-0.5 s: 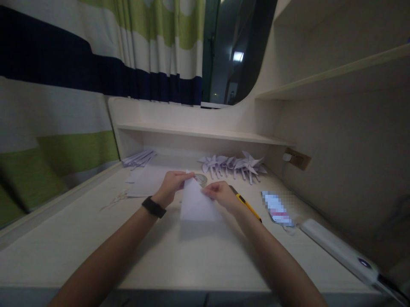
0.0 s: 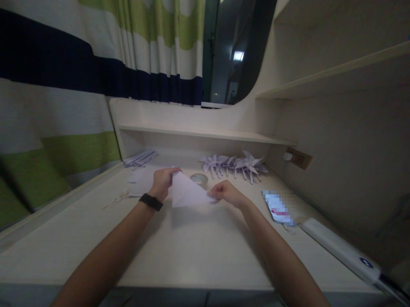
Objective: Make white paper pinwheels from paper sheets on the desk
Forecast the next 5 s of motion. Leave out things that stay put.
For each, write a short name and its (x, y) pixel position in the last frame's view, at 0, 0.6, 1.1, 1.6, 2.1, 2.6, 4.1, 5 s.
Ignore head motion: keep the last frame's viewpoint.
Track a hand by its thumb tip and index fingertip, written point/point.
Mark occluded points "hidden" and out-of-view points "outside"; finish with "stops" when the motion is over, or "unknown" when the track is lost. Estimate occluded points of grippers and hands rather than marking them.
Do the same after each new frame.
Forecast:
white folded paper sheet: (188, 193) (188, 191) (186, 189) (195, 183) (203, 186) (208, 202) (204, 225) (192, 224)
yellow utility knife: (247, 205) (247, 205) (247, 205) (247, 205) (247, 205) (243, 201) (230, 206) (227, 216)
left hand: (182, 170)/(180, 171) (181, 172)/(181, 175) (181, 172)/(182, 175) (193, 173)/(200, 179) (193, 176)/(194, 178) (202, 196)/(194, 190) (201, 223)/(203, 204) (195, 204)/(192, 207)
right hand: (208, 195)/(210, 199) (198, 206)/(196, 186) (198, 203)/(191, 190) (203, 193)/(199, 183) (206, 183)/(204, 193) (238, 202)/(244, 200) (236, 211)/(229, 204) (235, 218)/(224, 214)

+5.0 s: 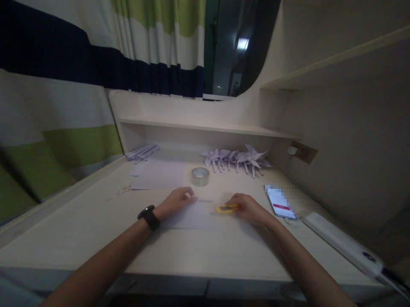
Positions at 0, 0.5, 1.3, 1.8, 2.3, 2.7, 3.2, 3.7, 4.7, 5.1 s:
white folded paper sheet: (193, 217) (195, 212) (198, 212) (203, 213) (202, 215) (200, 217) stops
yellow utility knife: (227, 209) (228, 213) (225, 214) (222, 218) (220, 223) (220, 224) (219, 226) (218, 225) (225, 227) (225, 228)
left hand: (196, 198)/(193, 200) (191, 194)/(190, 196) (193, 196)/(188, 193) (198, 218)/(202, 205) (202, 222)/(200, 205) (205, 227)/(200, 207) (205, 227)/(200, 208) (205, 226)/(200, 207) (201, 219)/(200, 204) (198, 218)/(196, 202)
right hand: (236, 211)/(225, 208) (237, 217)/(226, 213) (225, 221)/(220, 209) (221, 220)/(219, 220) (219, 225)/(217, 225) (220, 225)/(221, 227) (219, 227)/(221, 230) (219, 227)/(218, 227) (216, 234)/(209, 227) (216, 233)/(209, 228)

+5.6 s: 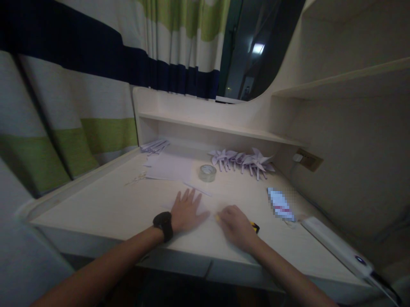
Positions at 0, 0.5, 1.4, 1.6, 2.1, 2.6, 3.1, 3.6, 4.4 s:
white folded paper sheet: (205, 206) (205, 206) (205, 206) (205, 206) (199, 213) (198, 192) (193, 196) (202, 209) (207, 209)
yellow utility knife: (227, 219) (227, 220) (222, 222) (224, 225) (229, 223) (232, 216) (227, 207) (222, 210) (224, 214)
right hand: (220, 221)/(217, 219) (220, 222)/(217, 222) (219, 226)/(215, 225) (220, 228)/(218, 227) (227, 225)/(224, 226) (232, 218)/(227, 216) (227, 210)/(222, 205) (220, 212)/(218, 213) (223, 217)/(218, 216)

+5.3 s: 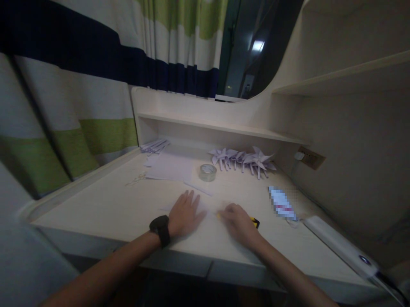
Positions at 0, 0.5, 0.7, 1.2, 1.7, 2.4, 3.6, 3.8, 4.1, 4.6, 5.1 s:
white folded paper sheet: (204, 207) (204, 207) (204, 207) (204, 207) (204, 207) (199, 210) (210, 197) (211, 197) (213, 192) (217, 195) (213, 196)
yellow utility knife: (226, 217) (225, 218) (225, 218) (224, 218) (224, 220) (237, 216) (255, 211) stops
left hand: (206, 213)/(199, 196) (208, 215)/(197, 197) (205, 213)/(198, 196) (204, 212)/(199, 197) (204, 213)/(198, 197) (187, 213)/(192, 210) (207, 187)/(208, 192) (206, 188)/(206, 194) (211, 195)/(205, 181) (215, 202)/(214, 187) (204, 189)/(203, 184)
right hand: (224, 219)/(217, 214) (222, 219)/(216, 215) (219, 220)/(216, 217) (219, 219)/(216, 218) (221, 223)/(216, 221) (236, 218)/(232, 215) (221, 194)/(218, 196) (221, 196)/(220, 200) (222, 192)/(226, 201) (221, 193)/(229, 200) (225, 196)/(229, 194)

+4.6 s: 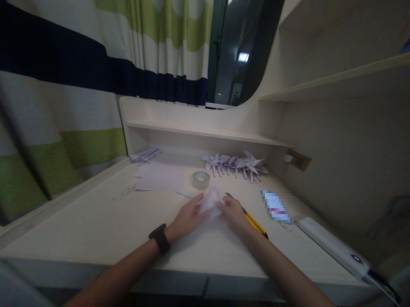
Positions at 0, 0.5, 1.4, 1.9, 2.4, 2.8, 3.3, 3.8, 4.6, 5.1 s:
white folded paper sheet: (211, 204) (207, 205) (205, 197) (211, 192) (201, 215) (193, 224) (199, 228) (189, 228) (204, 228) (205, 224)
left hand: (209, 211)/(207, 195) (197, 198)/(196, 192) (188, 195)/(190, 193) (195, 198)/(193, 204) (186, 216)/(185, 210) (185, 223)/(186, 212) (200, 253)/(203, 227) (167, 266)/(179, 238) (197, 262)/(202, 239) (207, 240)/(203, 203)
right hand: (215, 201)/(223, 208) (219, 204)/(223, 202) (225, 206)/(221, 195) (227, 196)/(227, 200) (223, 214)/(223, 210) (205, 258)/(200, 228) (207, 268)/(201, 234) unknown

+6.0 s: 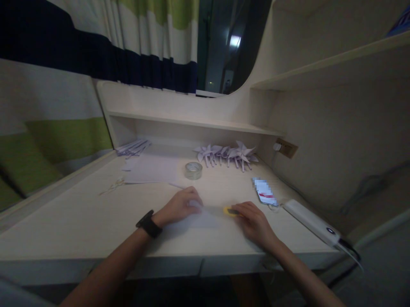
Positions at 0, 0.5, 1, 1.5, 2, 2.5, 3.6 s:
white folded paper sheet: (196, 218) (195, 219) (194, 219) (202, 220) (179, 216) stops
yellow utility knife: (231, 211) (227, 221) (224, 223) stops
left hand: (202, 210)/(202, 207) (200, 209)/(202, 204) (197, 205)/(197, 204) (200, 215)/(206, 211) (208, 239)/(214, 218) unknown
right hand: (240, 216)/(230, 208) (236, 223)/(225, 219) (231, 225)/(222, 222) (229, 224)/(219, 221) (222, 225)/(218, 219) (219, 224)/(216, 222) (219, 226)/(216, 225)

